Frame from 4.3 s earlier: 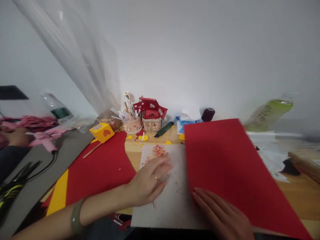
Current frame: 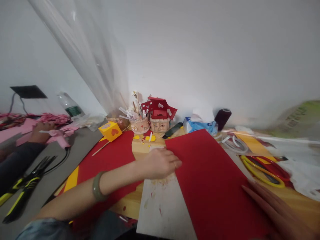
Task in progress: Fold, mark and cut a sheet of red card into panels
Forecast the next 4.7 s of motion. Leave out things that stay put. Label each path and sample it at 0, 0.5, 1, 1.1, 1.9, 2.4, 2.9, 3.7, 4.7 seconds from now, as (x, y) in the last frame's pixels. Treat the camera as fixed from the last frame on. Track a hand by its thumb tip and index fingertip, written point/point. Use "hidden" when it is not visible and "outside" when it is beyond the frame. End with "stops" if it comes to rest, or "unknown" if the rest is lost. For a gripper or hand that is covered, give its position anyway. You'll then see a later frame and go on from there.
large rectangular red card sheet: (213, 179) (205, 176) (202, 173) (203, 173) (198, 174) (197, 174) (198, 178) (198, 175) (198, 174)
left hand: (178, 167)/(180, 164) (198, 236)/(200, 219) (183, 214)/(186, 220) (185, 216)/(187, 220) (173, 216)/(177, 217) (168, 211)/(172, 212) (169, 214)/(171, 215) (165, 207)/(165, 209) (165, 226)/(170, 212)
right hand: (262, 214)/(245, 190) (255, 221)/(235, 193) (219, 227)/(209, 215) (212, 227)/(200, 216) (187, 218)/(181, 214) (183, 215)/(178, 215) (179, 213)/(178, 219) (178, 209)/(180, 220) (178, 206)/(180, 216)

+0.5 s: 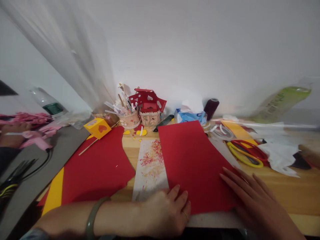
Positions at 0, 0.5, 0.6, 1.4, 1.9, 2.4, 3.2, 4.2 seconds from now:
large rectangular red card sheet: (194, 164) (191, 161) (191, 161) (187, 162) (186, 163) (187, 166) (188, 163) (187, 163)
left hand: (188, 218)/(189, 203) (173, 201)/(176, 206) (174, 203)/(177, 206) (164, 204)/(168, 205) (158, 201)/(163, 201) (159, 202)/(162, 203) (156, 196)/(156, 198) (156, 214)/(161, 200)
right hand: (237, 198)/(220, 176) (206, 208)/(197, 199) (199, 209)/(189, 201) (176, 204)/(171, 202) (173, 202)/(169, 202) (169, 201)/(169, 206) (168, 197)/(170, 206) (168, 194)/(170, 203)

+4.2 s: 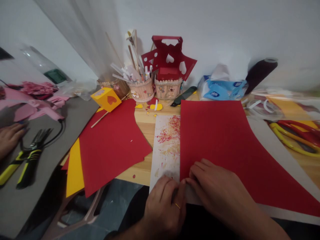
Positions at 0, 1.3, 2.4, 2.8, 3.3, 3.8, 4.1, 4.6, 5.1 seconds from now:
left hand: (181, 195)/(186, 182) (186, 200)/(186, 184) (195, 211)/(202, 192) (195, 211)/(201, 192) (200, 211)/(204, 192) (218, 206)/(217, 184) (216, 205)/(216, 185) (210, 203)/(215, 183) (233, 210)/(228, 185)
right hand: (193, 176)/(196, 185) (201, 181)/(204, 186) (223, 190)/(222, 192) (220, 184)/(224, 189) (217, 179)/(222, 184) (239, 190)/(237, 194) (233, 184)/(235, 190) (236, 181)/(234, 187) (235, 182)/(240, 187)

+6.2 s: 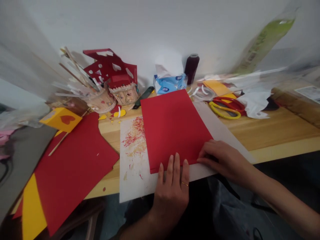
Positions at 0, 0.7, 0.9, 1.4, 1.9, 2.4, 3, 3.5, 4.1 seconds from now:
left hand: (185, 177)/(185, 160) (199, 175)/(198, 161) (200, 175)/(200, 160) (202, 174)/(203, 160) (203, 173)/(210, 158) (203, 173)/(209, 158) (200, 174)/(202, 159) (198, 174)/(200, 160) (199, 174)/(199, 159)
right hand: (197, 157)/(202, 161) (222, 161)/(220, 160) (221, 158)/(222, 162) (217, 153)/(223, 158) (242, 168)/(233, 159) (221, 173)/(210, 160) (222, 171)/(214, 155) (220, 173)/(209, 158) (213, 176)/(210, 156)

